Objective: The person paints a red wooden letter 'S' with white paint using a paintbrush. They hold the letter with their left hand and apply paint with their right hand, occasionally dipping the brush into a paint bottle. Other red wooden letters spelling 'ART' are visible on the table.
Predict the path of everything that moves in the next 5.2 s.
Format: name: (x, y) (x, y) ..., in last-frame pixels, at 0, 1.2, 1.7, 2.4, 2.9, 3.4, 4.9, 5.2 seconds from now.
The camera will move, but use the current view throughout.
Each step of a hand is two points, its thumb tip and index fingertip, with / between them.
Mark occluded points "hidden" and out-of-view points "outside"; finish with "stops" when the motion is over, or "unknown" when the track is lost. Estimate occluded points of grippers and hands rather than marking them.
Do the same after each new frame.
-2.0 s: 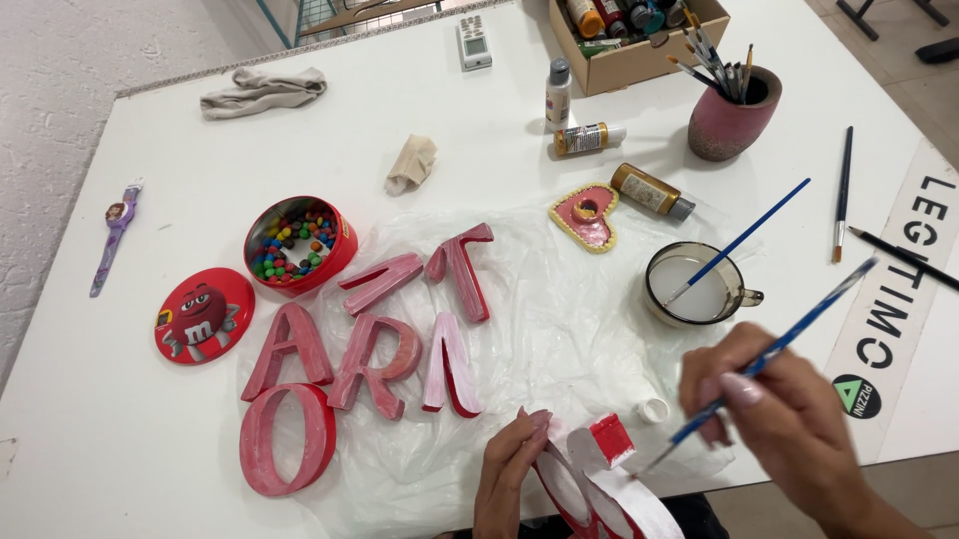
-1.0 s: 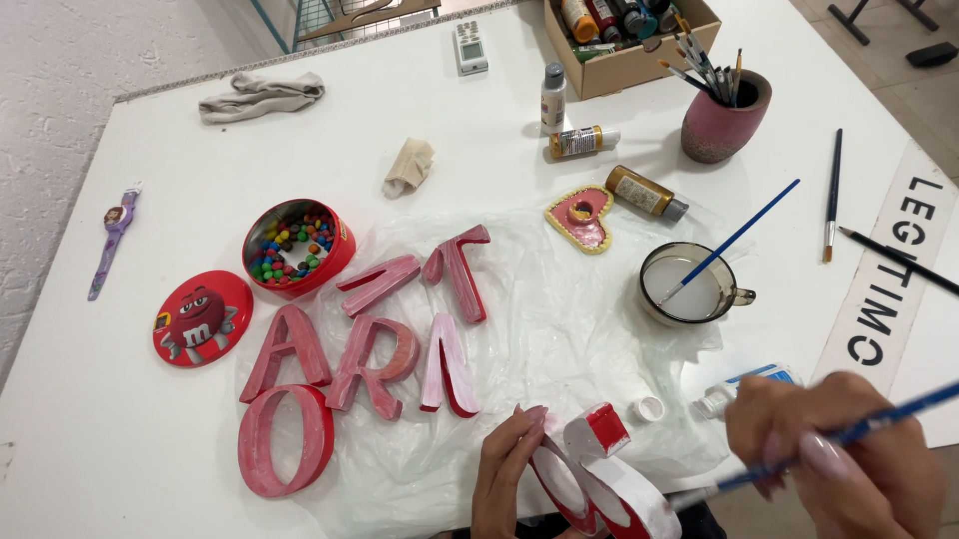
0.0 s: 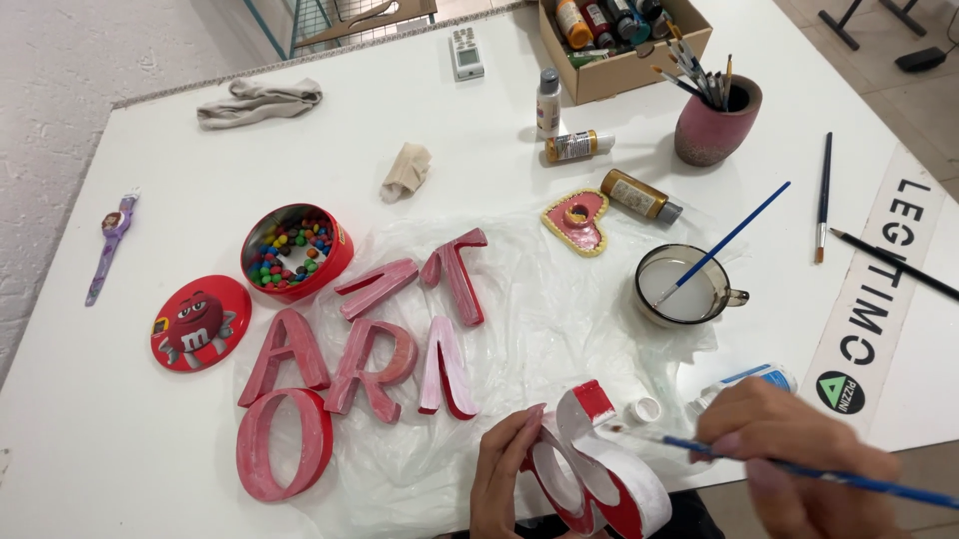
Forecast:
blue paint-stained paintbrush: (787, 466) (751, 490) (747, 488) (863, 491) (905, 436) (721, 440) (734, 453) (704, 462)
red and white looped wooden letter: (593, 461) (590, 456) (591, 456) (573, 427) (562, 409) (549, 398) stops
left hand: (588, 519)/(538, 418) (549, 513)/(542, 416) (548, 509)/(543, 419) unknown
right hand: (760, 467)/(731, 450) (736, 491)/(718, 474) (686, 461)/(673, 466) (796, 464)/(771, 457) (891, 433)/(867, 417) (675, 422)/(653, 406) (691, 424)/(674, 412) (684, 443)/(660, 432)

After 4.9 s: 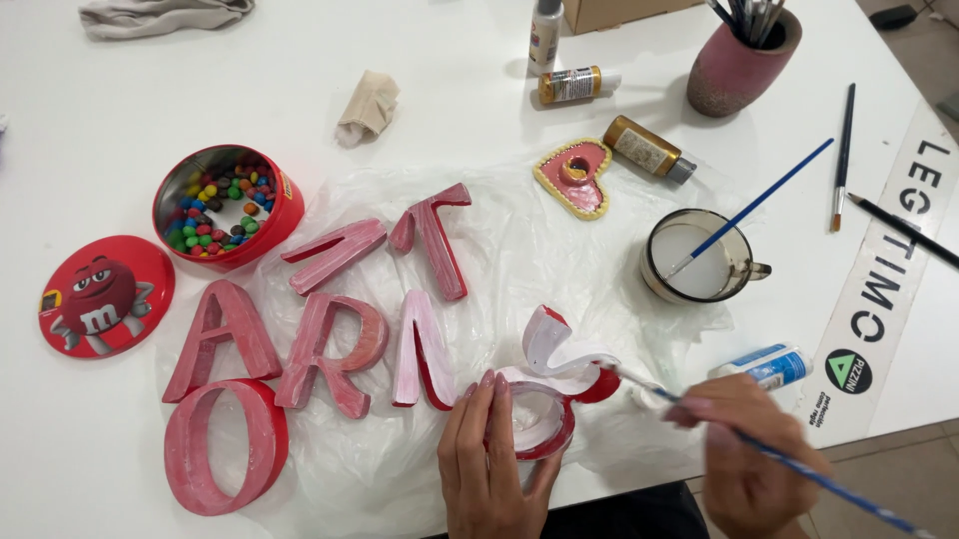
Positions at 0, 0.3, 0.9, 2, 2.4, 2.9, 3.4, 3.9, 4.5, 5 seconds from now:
blue paint-stained paintbrush: (764, 448) (727, 457) (718, 485) (779, 460) (779, 485) (803, 466) (807, 426) (754, 446) (784, 418) (639, 461)
right hand: (712, 413)/(692, 398) (702, 434)/(676, 422) (704, 469)/(692, 452) (687, 431)/(678, 424) (693, 443)/(681, 436) (708, 432)/(696, 428) (716, 398)/(704, 388) (681, 412)/(670, 416) (692, 391)/(684, 380) (612, 465)/(624, 430)

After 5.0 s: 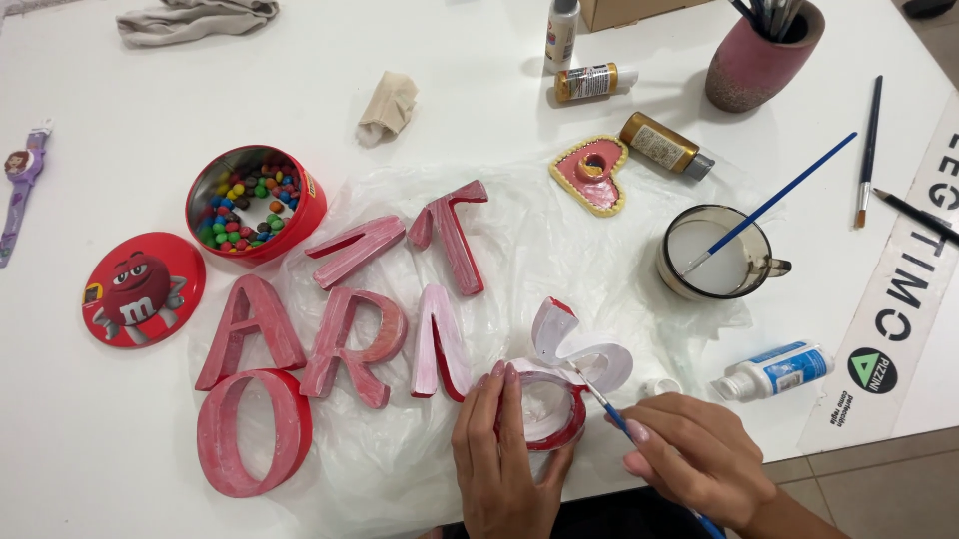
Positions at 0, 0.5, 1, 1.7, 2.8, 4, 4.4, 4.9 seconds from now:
blue paint-stained paintbrush: (652, 454) (693, 457) (643, 461) (609, 449) (703, 369) (761, 369) (706, 397) (772, 355)
right hand: (625, 457)/(636, 423) (651, 445)/(660, 419) (609, 448)/(619, 417) (581, 434)/(594, 419) (624, 378)/(615, 366) (630, 358)/(626, 347) (621, 380)/(615, 364) (669, 346)/(657, 339)

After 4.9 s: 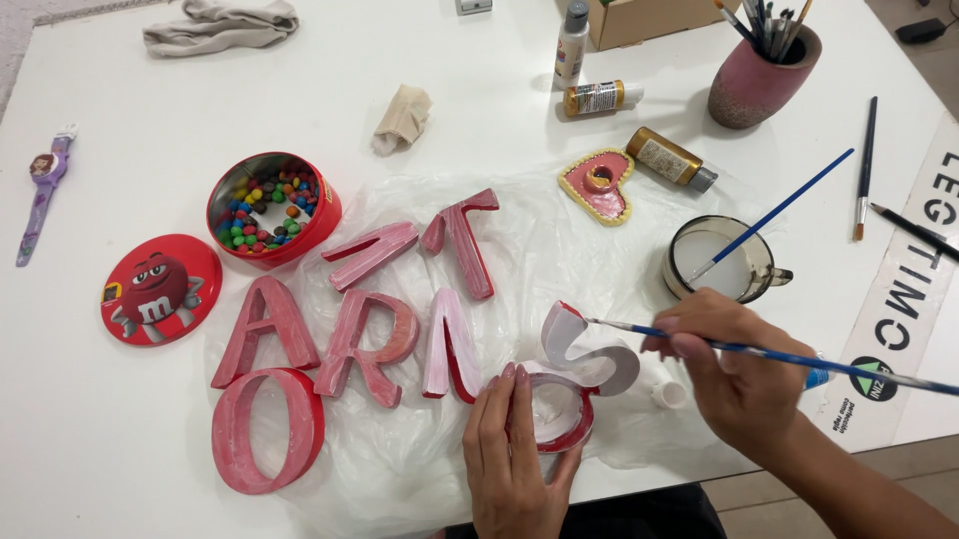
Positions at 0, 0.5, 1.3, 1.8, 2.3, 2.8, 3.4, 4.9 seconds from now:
blue paint-stained paintbrush: (772, 355) (717, 387) (792, 421) (803, 459) (764, 460) (811, 413) (725, 473) (683, 492)
left hand: (576, 414)/(520, 377) (579, 416)/(518, 377) (575, 412)/(519, 377) (577, 412)/(519, 376) (575, 411)/(518, 375) (574, 411)/(518, 375) (596, 421)/(511, 374) (591, 431)/(502, 397)
right hand: (673, 347)/(662, 340) (637, 370)/(633, 361) (700, 384)/(699, 375) (733, 413)/(717, 409) (718, 422)/(694, 410) (740, 382)/(714, 378) (675, 449)/(671, 429) (686, 506)/(654, 489)

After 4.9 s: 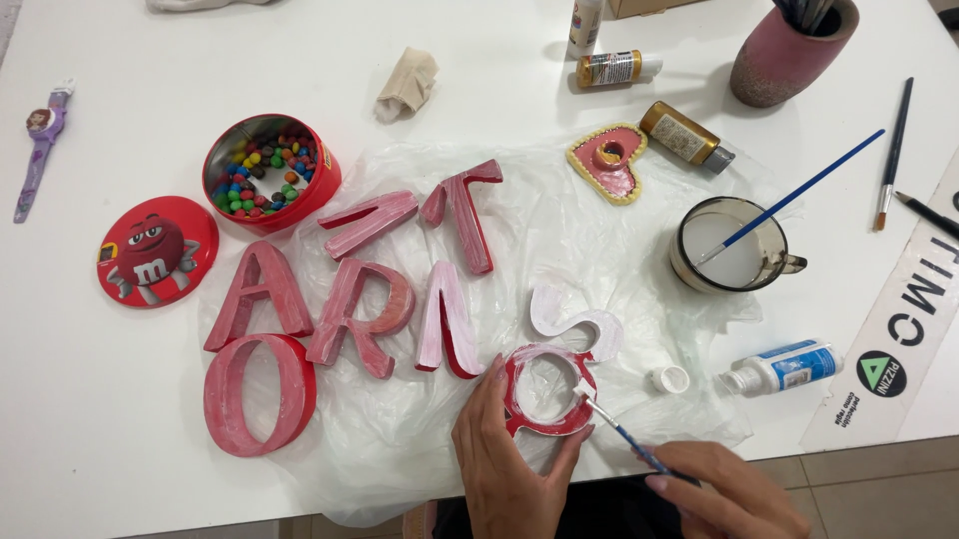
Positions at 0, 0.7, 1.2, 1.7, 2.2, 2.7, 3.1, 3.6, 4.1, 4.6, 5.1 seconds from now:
blue paint-stained paintbrush: (677, 479) (748, 470) (722, 483) (755, 483) (740, 447) (738, 449) (766, 433) (754, 429) (752, 401) (761, 379) (759, 375)
left hand: (588, 413)/(498, 374) (587, 413)/(500, 371) (585, 411)/(501, 374) (586, 411)/(505, 378) (580, 412)/(515, 385) stops
right hand: (680, 493)/(648, 474) (737, 484)/(723, 468) (692, 472)/(677, 458) (736, 484)/(706, 457) (684, 439)/(661, 424) (678, 434)/(658, 422) (692, 422)/(670, 413) (695, 415)/(673, 410) (694, 389)/(673, 384) (691, 378)/(669, 372) (681, 365)/(662, 359)

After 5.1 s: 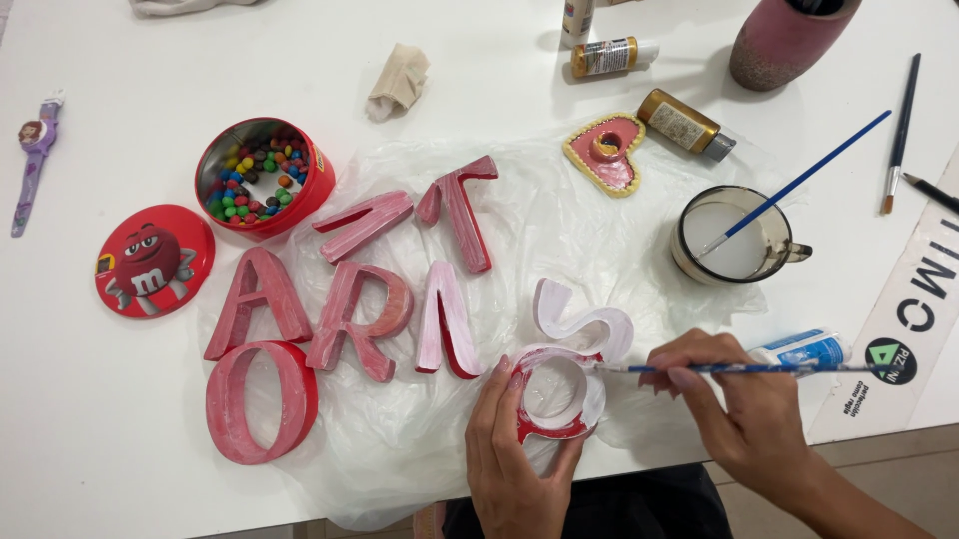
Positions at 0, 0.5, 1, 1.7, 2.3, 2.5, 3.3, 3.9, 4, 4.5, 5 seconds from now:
blue paint-stained paintbrush: (761, 368) (750, 361) (759, 397) (782, 395) (772, 415) (733, 449) (759, 462) (727, 495) (753, 465) (758, 483) (768, 439)
right hand: (682, 360)/(663, 354) (691, 356)/(677, 350) (689, 378)/(678, 368) (710, 377)/(696, 370) (699, 400)/(676, 395) (675, 428)/(652, 420) (674, 451)/(652, 439) (659, 463)/(643, 451) (673, 443)/(660, 435) (669, 453)/(650, 445) (686, 425)/(669, 415)

